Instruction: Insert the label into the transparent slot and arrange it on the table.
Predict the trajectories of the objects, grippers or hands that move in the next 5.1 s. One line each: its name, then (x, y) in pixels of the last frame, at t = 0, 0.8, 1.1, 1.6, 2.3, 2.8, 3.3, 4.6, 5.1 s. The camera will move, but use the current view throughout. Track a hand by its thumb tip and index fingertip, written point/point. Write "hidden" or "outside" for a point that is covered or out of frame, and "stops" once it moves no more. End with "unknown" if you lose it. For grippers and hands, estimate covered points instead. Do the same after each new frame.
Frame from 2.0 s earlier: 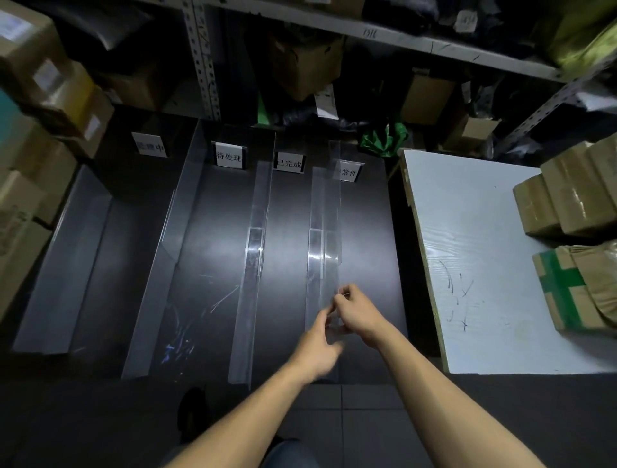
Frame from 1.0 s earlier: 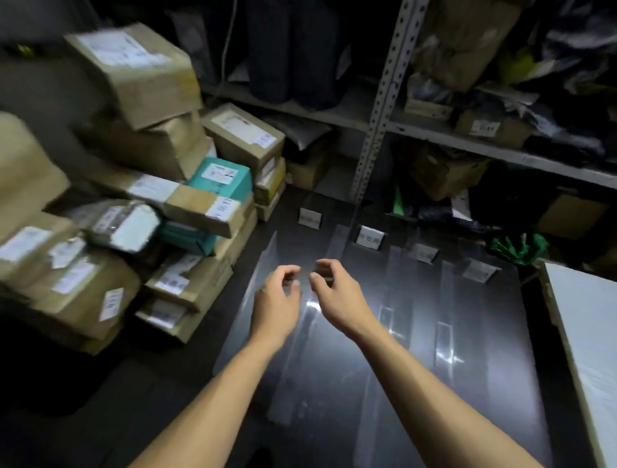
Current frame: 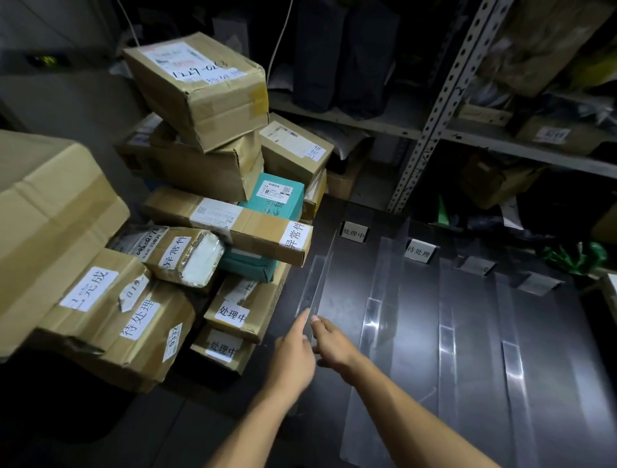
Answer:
clear plastic divider: (313, 294) (532, 263) outside (614, 350) (605, 350) (602, 363) stops
clear plastic divider: (305, 303) (305, 303) (305, 303) (305, 303) (305, 303) (305, 303) (305, 303) outside outside
left hand: (302, 332)/(305, 305) (571, 314)/(575, 275) outside outside outside (546, 300)/(539, 275) (333, 346)/(315, 314) outside outside
right hand: (313, 314)/(308, 318) (574, 258)/(556, 234) outside outside outside (555, 290)/(550, 269) (344, 317)/(349, 301) outside outside

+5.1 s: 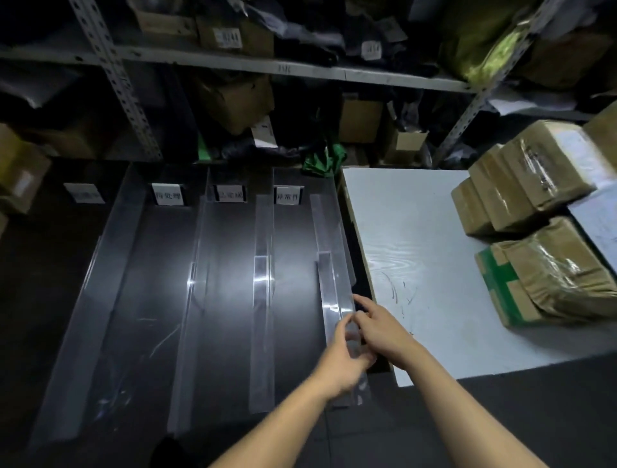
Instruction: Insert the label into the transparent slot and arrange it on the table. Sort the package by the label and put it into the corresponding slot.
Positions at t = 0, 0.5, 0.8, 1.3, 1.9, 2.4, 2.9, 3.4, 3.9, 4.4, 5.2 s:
clear plastic divider: (340, 318) (342, 324) (341, 323) (336, 285) stops
left hand: (373, 353)/(355, 312) (378, 374)/(358, 331) (374, 361)/(349, 318) (312, 281)/(296, 249) outside outside unknown
right hand: (355, 312)/(347, 292) (361, 332)/(355, 311) (357, 318)/(359, 306) (316, 262)/(323, 238) outside outside unknown

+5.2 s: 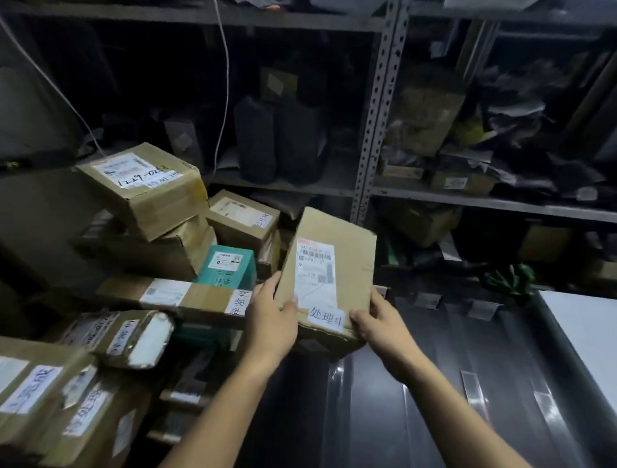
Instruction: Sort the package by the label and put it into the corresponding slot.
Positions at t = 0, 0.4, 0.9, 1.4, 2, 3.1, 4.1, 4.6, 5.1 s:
large cardboard box labeled 处理中: (328, 280) (318, 323) (313, 321) (310, 318) (309, 325) stops
cardboard box marked 1229-0263, labeled 待处理: (145, 188) (145, 188) (145, 188) (145, 188) (145, 188) (194, 156) (393, 323) (387, 329) (381, 329)
left hand: (292, 292)/(279, 267) (286, 338)/(281, 319) (284, 336)/(278, 322) (284, 336)/(271, 319) (235, 335)/(242, 324) (174, 168)/(152, 148) (377, 331)/(379, 316) (377, 353)/(363, 330) (374, 315)/(370, 297)
right hand: (354, 314)/(345, 288) (339, 346)/(336, 330) (335, 336)/(337, 329) (325, 329)/(327, 317) (232, 279)/(240, 256) (241, 156)/(241, 161) (418, 343)/(420, 343) (410, 357)/(408, 349) (391, 305)/(392, 289)

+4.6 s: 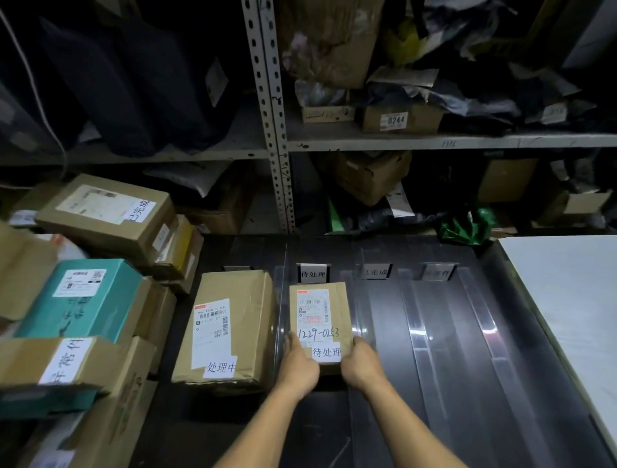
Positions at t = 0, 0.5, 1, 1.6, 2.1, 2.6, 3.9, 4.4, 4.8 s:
cardboard box with handwriting, labeled 处理中: (19, 270) (19, 270) (19, 270) outside outside (138, 251) (223, 436) (210, 445) (210, 445)
left hand: (306, 359)/(293, 329) (280, 330)/(278, 304) outside outside outside outside outside outside outside
right hand: (346, 356)/(348, 342) (297, 318)/(303, 290) (0, 323)/(26, 278) outside outside (56, 316)/(34, 279) outside outside/(147, 427) outside

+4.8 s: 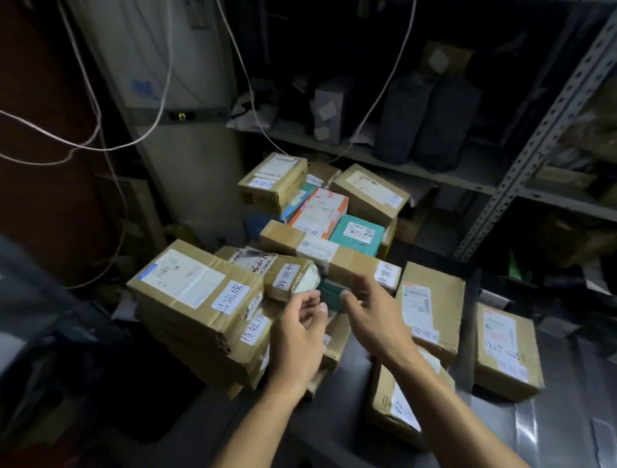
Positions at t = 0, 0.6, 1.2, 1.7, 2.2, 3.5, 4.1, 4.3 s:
flat cardboard box labeled 已完成: (196, 288) (190, 280) (199, 258) (370, 248) (542, 349) (581, 378) (561, 376) (577, 373)
left hand: (322, 304)/(322, 291) (182, 277)/(139, 261) (180, 257)/(141, 233) (352, 231)/(335, 194) (534, 349)/(526, 325) outside/(605, 338) (615, 357)/(593, 342) (610, 347)/(593, 334)
right hand: (342, 288)/(347, 271) (219, 259)/(222, 243) (230, 246)/(232, 232) (410, 251)/(408, 244) (601, 370)/(597, 356) outside outside/(616, 396) outside

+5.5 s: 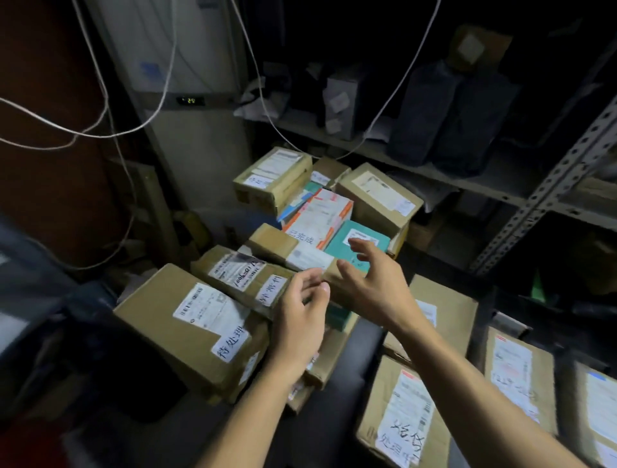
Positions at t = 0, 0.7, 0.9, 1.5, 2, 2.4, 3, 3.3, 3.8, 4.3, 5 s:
long narrow cardboard box labeled 异常件: (310, 261) (305, 257) (325, 254) (474, 346) outside outside outside outside outside outside outside
left hand: (324, 285)/(324, 269) (270, 264)/(270, 251) (280, 265)/(282, 255) (469, 328)/(449, 306) outside outside outside outside outside outside outside
right hand: (339, 258)/(351, 236) (306, 274)/(310, 247) (323, 268)/(333, 236) (509, 364)/(505, 335) outside outside outside outside outside outside outside

